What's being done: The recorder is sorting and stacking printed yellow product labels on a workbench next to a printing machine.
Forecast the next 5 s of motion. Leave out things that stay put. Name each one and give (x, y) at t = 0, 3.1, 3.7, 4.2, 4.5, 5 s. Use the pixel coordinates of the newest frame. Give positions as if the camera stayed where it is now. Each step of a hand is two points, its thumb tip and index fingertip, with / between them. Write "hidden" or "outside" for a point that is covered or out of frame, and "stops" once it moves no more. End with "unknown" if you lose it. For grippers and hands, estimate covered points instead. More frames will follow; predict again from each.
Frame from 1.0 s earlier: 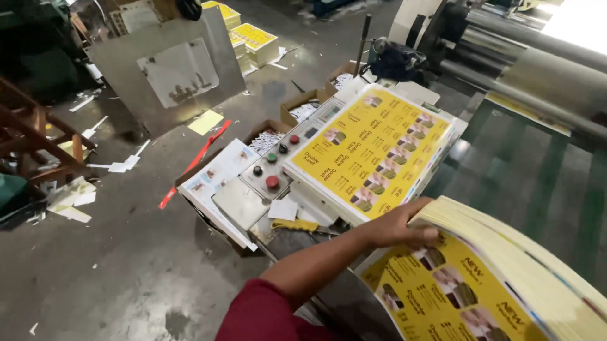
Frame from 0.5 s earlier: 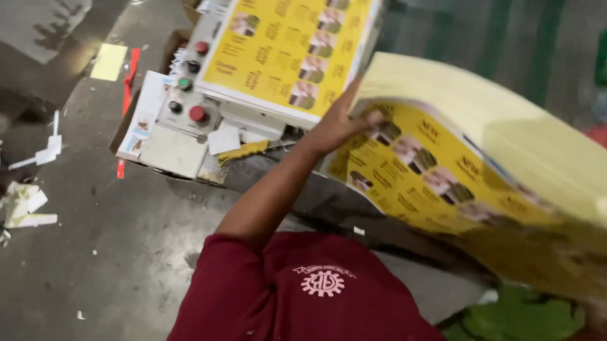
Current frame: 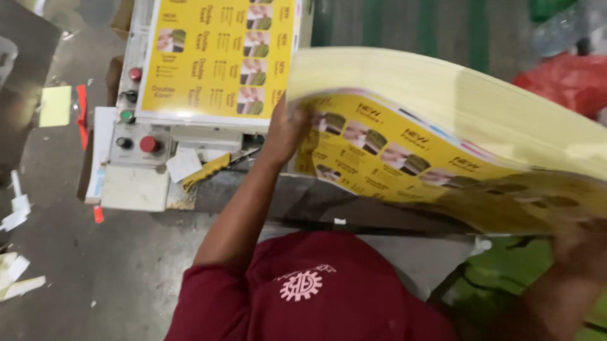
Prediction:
thick stack of yellow label sheets: (446, 147) (225, 68) (218, 54) (220, 36) (226, 40) (226, 40)
yellow printed label sheet: hidden (204, 41) (202, 16) (203, 17) (180, 18) (224, 86)
left hand: (301, 111)/(311, 100) outside (181, 160)/(173, 122) (181, 134)/(172, 101) (200, 142)/(192, 108) (286, 213)/(281, 185)
right hand: (523, 238)/(549, 218) (253, 158)/(249, 151) (262, 129)/(250, 136) (251, 114)/(242, 122) (268, 181)/(266, 162) (305, 175)/(309, 153)

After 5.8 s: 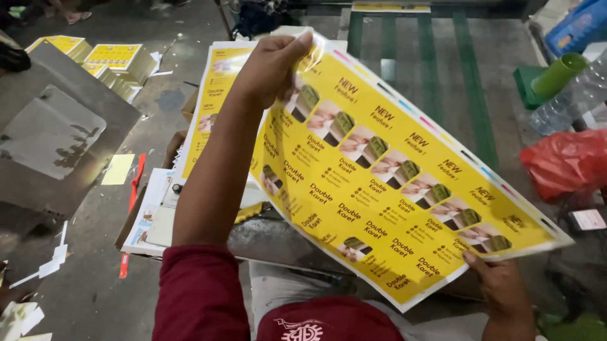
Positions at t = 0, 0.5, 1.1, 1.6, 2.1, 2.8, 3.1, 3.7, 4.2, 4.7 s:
yellow printed label sheet: (384, 180) (421, 157) (424, 58) (401, 43) (398, 26) (406, 30) stops
yellow printed label sheet: (218, 95) (218, 95) (267, 89) (274, 78) (274, 78) (267, 106) (288, 106) (294, 94) (310, 106) (392, 147)
yellow printed label sheet: hidden hidden hidden hidden hidden hidden hidden (326, 168) (275, 111) (275, 111)
left hand: (305, 37)/(309, 59) (282, 95)/(277, 92) (310, 155)/(290, 129) (314, 155)/(292, 129) (309, 156)/(288, 126) (277, 207)/(284, 163) (304, 196)/(310, 185) (285, 164)/(290, 159) (338, 189)/(341, 183) (246, 191)/(240, 178)
right hand: (470, 258)/(470, 241) (485, 250)/(479, 238) (431, 130)/(434, 125) (414, 99)/(417, 98) (406, 80)/(402, 83) (378, 211)/(373, 203) (352, 232)/(346, 220) (332, 188)/(333, 180) (349, 206)/(359, 184) (448, 252)/(443, 242)

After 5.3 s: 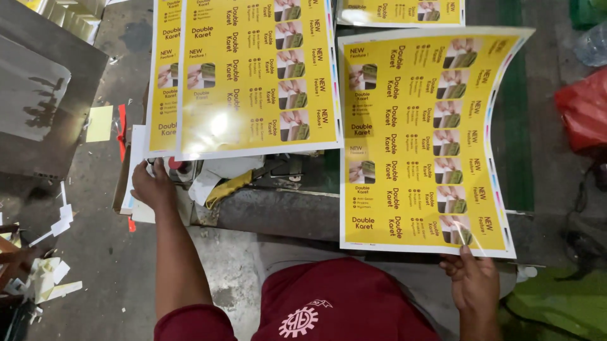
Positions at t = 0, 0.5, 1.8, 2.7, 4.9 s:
yellow printed label sheet: (422, 144) (417, 141) (415, 139) (435, 149) (449, 138)
left hand: (158, 162)/(149, 162) (161, 161)/(151, 162) (177, 157)/(163, 154) (203, 157)/(190, 161) (202, 131)/(200, 115)
right hand: (467, 249)/(464, 240) (458, 242)/(457, 232) (449, 229)/(451, 221) (472, 233)/(476, 214) (489, 221)/(492, 204)

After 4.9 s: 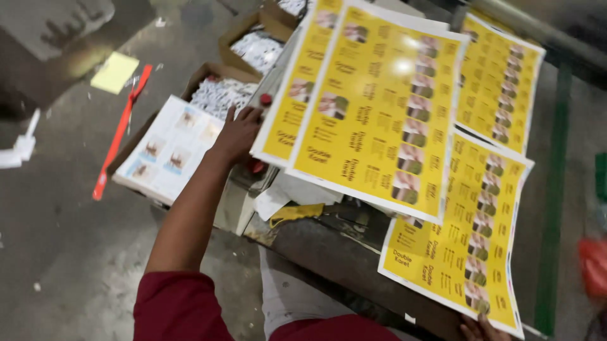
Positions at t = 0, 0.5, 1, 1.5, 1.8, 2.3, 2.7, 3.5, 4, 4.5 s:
yellow printed label sheet: (460, 227) (547, 213) (579, 223) (606, 247) (597, 244) (606, 249) outside (582, 212) (569, 191) (587, 142)
yellow printed label sheet: (377, 109) (377, 109) (377, 109) (377, 109) (377, 109) (377, 109) (377, 109) (377, 109) (377, 109) (419, 109)
left hand: (258, 144)/(262, 128) (283, 123)/(281, 102) (286, 110)/(273, 98) (242, 140)/(238, 135) (244, 145)/(234, 137) (235, 150)/(228, 147) (237, 148)/(227, 145) (234, 148)/(223, 142) (231, 137)/(219, 138) (365, 168)/(366, 147)
right hand: (483, 317)/(486, 300) (478, 298)/(475, 290) (479, 292)/(472, 285) (484, 302)/(478, 294) (479, 300)/(471, 293) (478, 299)/(472, 290) (483, 299)/(476, 290) (483, 264)/(477, 259) (486, 242)/(480, 238) (495, 239)/(486, 234)

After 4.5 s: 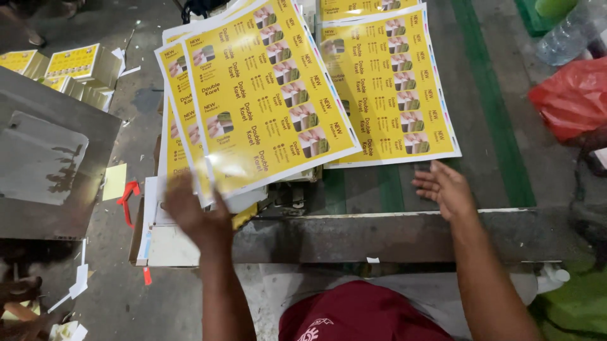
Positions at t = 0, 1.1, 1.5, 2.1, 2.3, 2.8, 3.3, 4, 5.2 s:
yellow printed label sheet: (266, 99) (339, 126) (354, 133) (425, 165) (415, 162) (413, 154) (397, 152) (388, 111) (361, 54)
yellow printed label sheet: (185, 109) (239, 114) (239, 114) (239, 114) (239, 114) (239, 114) (239, 114) (245, 102) (350, 137)
left hand: (215, 184)/(191, 172) (343, 222)/(346, 213) (309, 224)/(300, 207) (175, 192)/(163, 199) (174, 197)/(167, 201) (164, 206)/(158, 205) (142, 209)/(134, 214) (282, 189)/(260, 159) (333, 226)/(326, 203)
right hand: (436, 166)/(432, 164) (412, 210)/(399, 198) (433, 217)/(432, 207) (492, 260)/(490, 247) (485, 260)/(483, 247) (481, 252)/(477, 238) (467, 246)/(464, 240) (446, 182)/(443, 182) (438, 220)/(432, 208)

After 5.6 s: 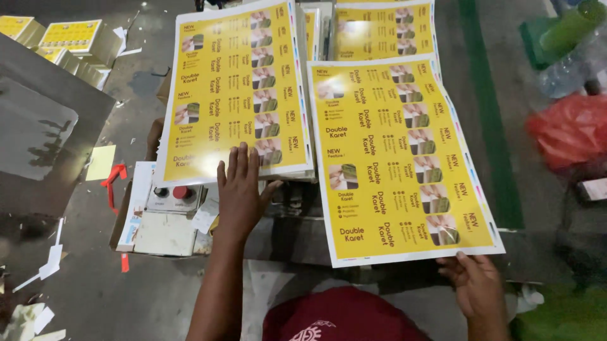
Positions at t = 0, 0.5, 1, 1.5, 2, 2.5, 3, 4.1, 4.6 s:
yellow printed label sheet: (394, 159) (402, 176) (397, 169) (387, 149) (375, 81) stops
yellow printed label sheet: (237, 93) (235, 103) (238, 112) (237, 115) (245, 122) (301, 135) (377, 168) (394, 176) (390, 174)
left hand: (278, 182)/(253, 151) (249, 168)/(248, 156) (251, 175)/(253, 161) (256, 175)/(257, 165) (274, 190)/(279, 178) (355, 236)/(353, 213) (165, 184)/(156, 174) (155, 188)/(149, 188) (155, 187)/(151, 190)
right hand: (462, 258)/(459, 244) (464, 274)/(462, 263) (453, 271)/(451, 258) (435, 236)/(436, 228) (425, 239)/(422, 227) (391, 222)/(387, 216) (456, 268)/(457, 254) (457, 280)/(454, 275) (456, 276)/(453, 271)

